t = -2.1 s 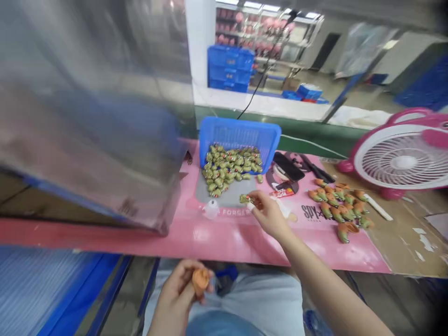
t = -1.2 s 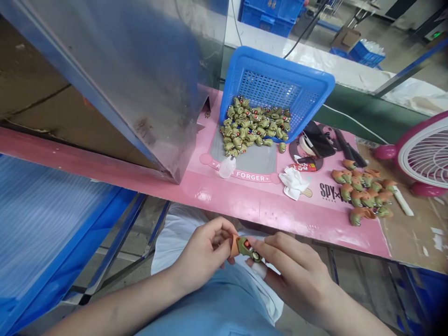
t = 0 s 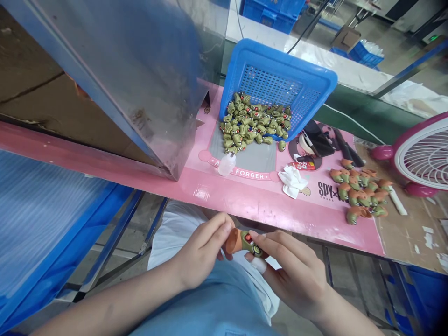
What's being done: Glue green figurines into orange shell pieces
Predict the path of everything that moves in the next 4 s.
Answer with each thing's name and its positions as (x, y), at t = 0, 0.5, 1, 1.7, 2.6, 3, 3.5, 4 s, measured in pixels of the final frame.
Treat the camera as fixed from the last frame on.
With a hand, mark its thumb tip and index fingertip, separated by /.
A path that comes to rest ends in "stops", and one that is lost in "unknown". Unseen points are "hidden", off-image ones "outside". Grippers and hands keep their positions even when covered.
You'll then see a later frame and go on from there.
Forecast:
orange shell piece: (233, 241) (239, 248) (240, 250) (234, 236) (243, 233) stops
green figurine: (251, 245) (253, 250) (254, 255) (251, 240) (258, 245) stops
left hand: (232, 223)/(237, 239) (239, 231)/(238, 258) (241, 233)/(240, 260) (228, 217)/(239, 232) (242, 236)/(244, 226) (250, 242)/(251, 223) (251, 244)/(252, 225) (250, 245)/(250, 223)
right hand: (253, 255)/(251, 237) (255, 260)/(252, 243) (256, 265)/(255, 247) (254, 253)/(252, 234) (258, 255)/(257, 247) (258, 254)/(258, 248) stops

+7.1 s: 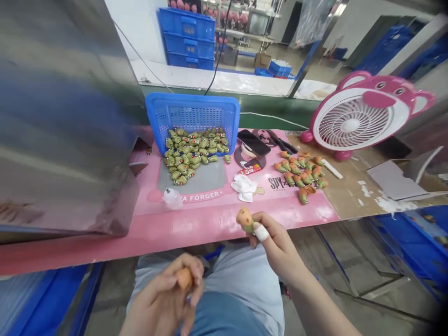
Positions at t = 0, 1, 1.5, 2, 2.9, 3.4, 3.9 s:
orange shell piece: (244, 217) (218, 262) (235, 233) hidden hidden hidden hidden
green figurine: (251, 228) (227, 261) (247, 233) hidden hidden hidden hidden
clear glue bottle: (173, 199) (173, 199) (173, 199) (173, 199) (236, 264) (231, 290) (224, 332)
orange shell piece: hidden (196, 282) (194, 277) (187, 268) (180, 289) (183, 291) (183, 294)
right hand: (254, 224)/(247, 228) (246, 267)/(224, 261) (255, 235)/(250, 224) (224, 213)/(227, 194) (234, 273)/(238, 252) unknown

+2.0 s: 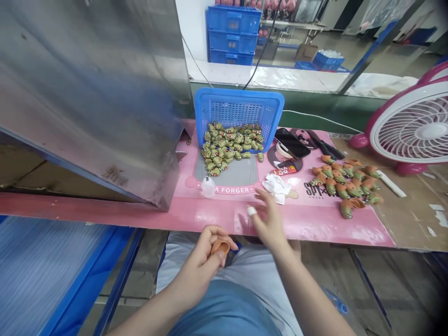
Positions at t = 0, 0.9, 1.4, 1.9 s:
clear glue bottle: (208, 187) (269, 257) (266, 278) (263, 311)
orange shell piece: (220, 248) (211, 265) (215, 267) (215, 270)
left hand: (225, 250)/(230, 240) (212, 258)/(218, 253) (218, 258)/(222, 261) (216, 261)/(221, 263)
right hand: (255, 207)/(259, 190) (266, 265)/(269, 246) unknown

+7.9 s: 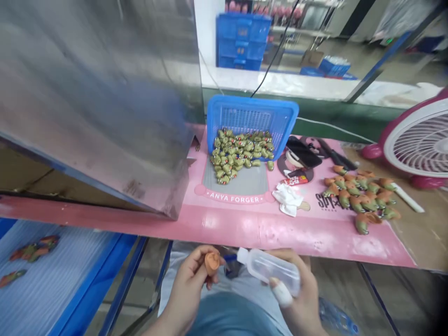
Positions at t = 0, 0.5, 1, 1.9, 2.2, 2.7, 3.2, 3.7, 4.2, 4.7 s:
clear glue bottle: (270, 270) (211, 198) stops
orange shell piece: (212, 261) hidden hidden (228, 267) (229, 267) (231, 269) (231, 269) (235, 281) (233, 280) (233, 273)
green figurine: hidden hidden hidden (238, 270) (238, 269) (241, 270) (244, 270) (248, 282) (247, 280) (248, 276)
right hand: (268, 275)/(269, 258) (213, 211)/(214, 195) (225, 168)/(229, 164) (257, 274)/(236, 265) (257, 276)/(236, 265) (259, 275)/(237, 265) (253, 279)/(243, 265) (255, 292)/(245, 276) (253, 294)/(247, 276) (254, 287)/(248, 271)

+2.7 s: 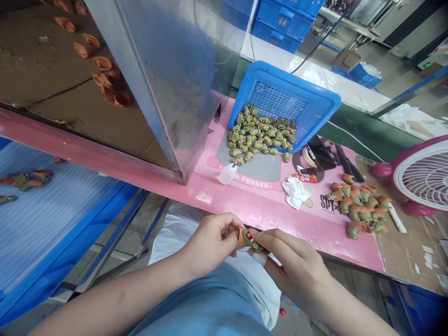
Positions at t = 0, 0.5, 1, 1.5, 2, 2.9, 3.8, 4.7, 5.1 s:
orange shell piece: (240, 238) (244, 238) (249, 247) (247, 246) (246, 241) (245, 240) (252, 232) (256, 234) (259, 223)
green figurine: (252, 240) (259, 241) (265, 251) (264, 249) (263, 246) (265, 244) (268, 245) (273, 245) (270, 238)
left hand: (241, 235)/(247, 238) (245, 222)/(246, 248) (252, 230)/(250, 259) (248, 230)/(248, 259) (248, 227)/(245, 253) (244, 219)/(247, 239) (257, 245)/(255, 220) (261, 241)/(261, 222) (267, 224)/(267, 223)
right hand: (268, 248)/(251, 235) (264, 249)/(261, 236) (269, 260)/(266, 245) (267, 261)/(265, 245) (265, 256)/(265, 242) (264, 251)/(266, 243) (269, 256)/(271, 245) (277, 257)/(279, 253) (272, 250)/(275, 244)

